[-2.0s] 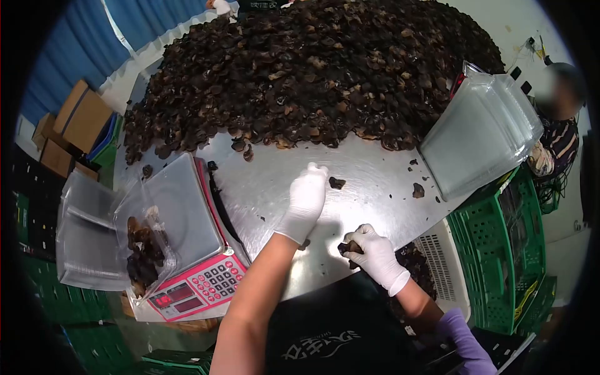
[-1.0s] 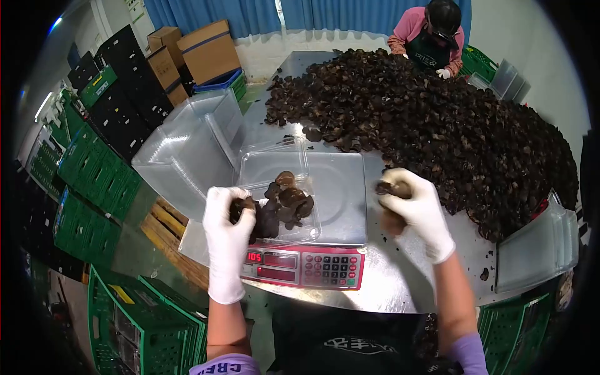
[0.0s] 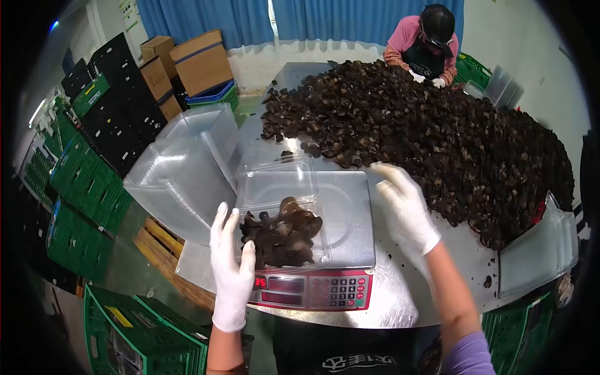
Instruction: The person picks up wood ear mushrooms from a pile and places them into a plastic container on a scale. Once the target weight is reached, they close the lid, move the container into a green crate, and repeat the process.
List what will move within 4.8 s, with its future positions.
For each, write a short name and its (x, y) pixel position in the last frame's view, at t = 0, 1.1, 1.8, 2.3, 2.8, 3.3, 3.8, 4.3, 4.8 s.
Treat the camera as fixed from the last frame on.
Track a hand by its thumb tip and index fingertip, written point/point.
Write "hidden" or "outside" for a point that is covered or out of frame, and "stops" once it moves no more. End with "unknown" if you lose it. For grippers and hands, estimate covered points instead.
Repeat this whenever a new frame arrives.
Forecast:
small bunch of wood ear mushrooms: hidden hidden hidden (439, 241) (415, 253) (417, 235) (428, 222) (443, 242) (271, 230)
left hand: (247, 246)/(238, 213) (417, 293)/(414, 260) (436, 247)/(439, 243) (436, 238)/(437, 242) (414, 255)/(422, 230) (412, 235)/(414, 230) (431, 227)/(426, 217) (445, 247)/(446, 240) (274, 229)/(269, 205)
right hand: (380, 188)/(376, 169) (464, 278)/(482, 262) (479, 325)/(486, 309) (448, 245)/(449, 238) (469, 253)/(469, 252) (488, 248)/(487, 244) (446, 236)/(446, 233) (480, 264)/(481, 259) (467, 234)/(470, 234)

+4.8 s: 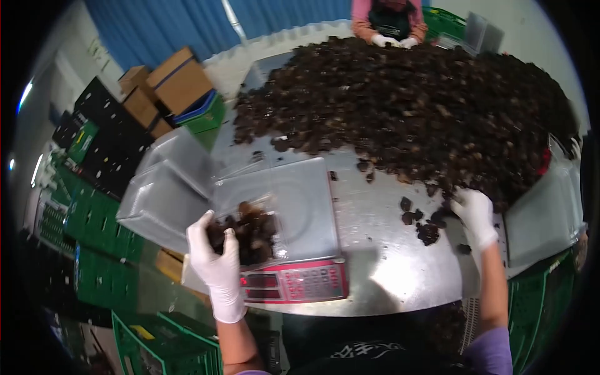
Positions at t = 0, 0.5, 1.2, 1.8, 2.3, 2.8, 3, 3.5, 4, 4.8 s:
small bunch of wood ear mushrooms: (217, 235) (231, 240) hidden hidden hidden hidden hidden hidden hidden hidden
dark wood ear mushroom piece: (463, 248) (463, 248) (463, 248) (463, 248) (463, 248) (463, 248) (463, 248) (462, 248) (394, 225) hidden
left hand: (223, 234)/(210, 215) (245, 250)/(209, 214) (212, 269)/(197, 251) (195, 234)/(187, 217) (188, 257)/(182, 238) (200, 279)/(192, 264) (366, 293)/(380, 275) (399, 231)/(397, 226) (290, 243)/(294, 230) (270, 282)/(275, 267)
right hand: (454, 203)/(459, 202) (417, 250)/(416, 249) (249, 203)/(246, 191) (389, 222)/(385, 216) (439, 219)/(439, 212) (420, 193)/(418, 189) (464, 209)/(458, 202) (459, 252)/(465, 244) (396, 221)/(386, 206) (420, 218)/(422, 216)

